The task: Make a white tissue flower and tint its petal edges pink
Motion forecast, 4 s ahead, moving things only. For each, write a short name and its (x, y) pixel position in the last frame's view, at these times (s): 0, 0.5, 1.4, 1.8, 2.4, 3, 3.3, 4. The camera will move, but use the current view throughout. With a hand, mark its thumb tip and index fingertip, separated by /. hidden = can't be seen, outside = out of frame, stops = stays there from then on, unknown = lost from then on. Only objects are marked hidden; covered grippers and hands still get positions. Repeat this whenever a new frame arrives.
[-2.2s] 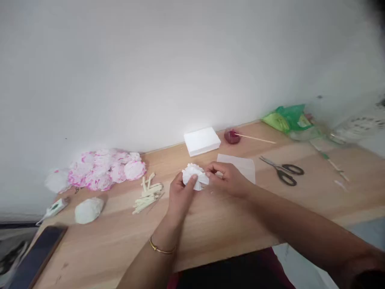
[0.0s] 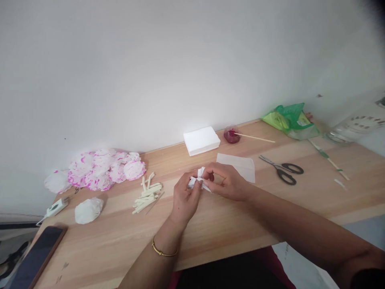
left hand: (200, 181)/(201, 175) (199, 180)/(199, 178) (198, 179)/(199, 178) (201, 180)/(200, 177) (201, 181)/(196, 184) (201, 182)/(200, 179) (201, 182)/(198, 182) (203, 182)/(201, 180)

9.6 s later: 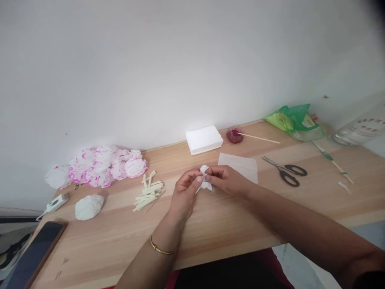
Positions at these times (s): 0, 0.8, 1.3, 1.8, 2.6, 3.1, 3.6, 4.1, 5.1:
white tissue flower: (205, 177) (206, 175) (203, 173) (199, 169) stops
right hand: (204, 178)/(210, 184) (208, 170)/(209, 177) (206, 175)/(209, 179) (204, 176)/(204, 177) (207, 172)/(207, 169) (203, 180)/(203, 172) (207, 179)/(205, 175) (210, 175)/(208, 171) (205, 180)/(204, 174)

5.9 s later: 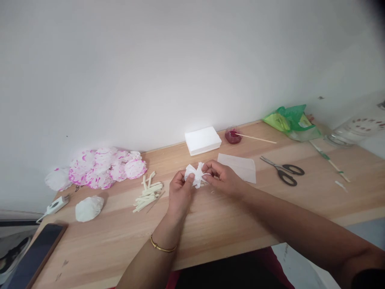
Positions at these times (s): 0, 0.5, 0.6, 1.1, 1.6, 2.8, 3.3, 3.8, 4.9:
left hand: (194, 173)/(194, 175) (196, 175)/(196, 176) (198, 176)/(198, 178) (198, 176)/(196, 176) (196, 176)/(196, 180) (193, 175)/(193, 173) (205, 186)/(207, 175) (200, 180)/(197, 172) (199, 181)/(202, 181)
right hand: (204, 177)/(204, 173) (203, 179)/(204, 175) (202, 180)/(204, 177) (206, 171)/(206, 177) (203, 178)/(209, 181) (208, 170)/(210, 168) (207, 177)/(207, 179) (209, 181)/(209, 180) (205, 178)/(206, 180)

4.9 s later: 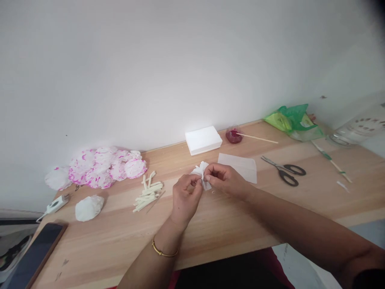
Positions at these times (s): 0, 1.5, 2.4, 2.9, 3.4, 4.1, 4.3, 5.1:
left hand: (200, 181)/(203, 181) (203, 183)/(205, 184) (201, 183)/(204, 185) (202, 184)/(204, 188) (199, 181)/(201, 183) (197, 177)/(198, 180) (200, 178)/(199, 178) (203, 179)/(196, 171)

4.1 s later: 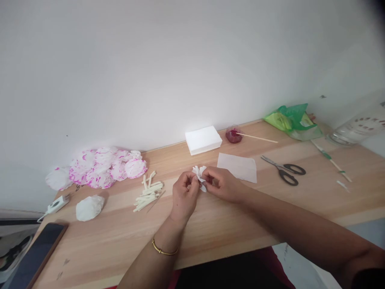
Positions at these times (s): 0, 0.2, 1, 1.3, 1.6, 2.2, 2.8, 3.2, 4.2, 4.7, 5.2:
white tissue flower: (200, 176) (200, 176) (202, 177) (201, 175) (199, 173) (201, 174) (201, 175) (202, 176) (204, 180) stops
left hand: (197, 177)/(198, 180) (200, 178)/(200, 178) (203, 178)/(196, 170) (200, 176)/(193, 170) (198, 175)/(191, 169) (197, 175)/(193, 171) (205, 180)/(201, 173) (204, 180)/(205, 176) (204, 182)/(206, 179) (200, 178)/(201, 177) (201, 179)/(202, 177)
right hand: (205, 185)/(206, 184) (205, 182)/(207, 183) (206, 179)/(206, 177) (208, 173)/(209, 173) (206, 174)/(207, 174) (206, 177)/(205, 177) (206, 179)/(207, 181) (206, 178)/(206, 180) (205, 174)/(207, 183) (205, 176)/(202, 180) (206, 175)/(203, 180)

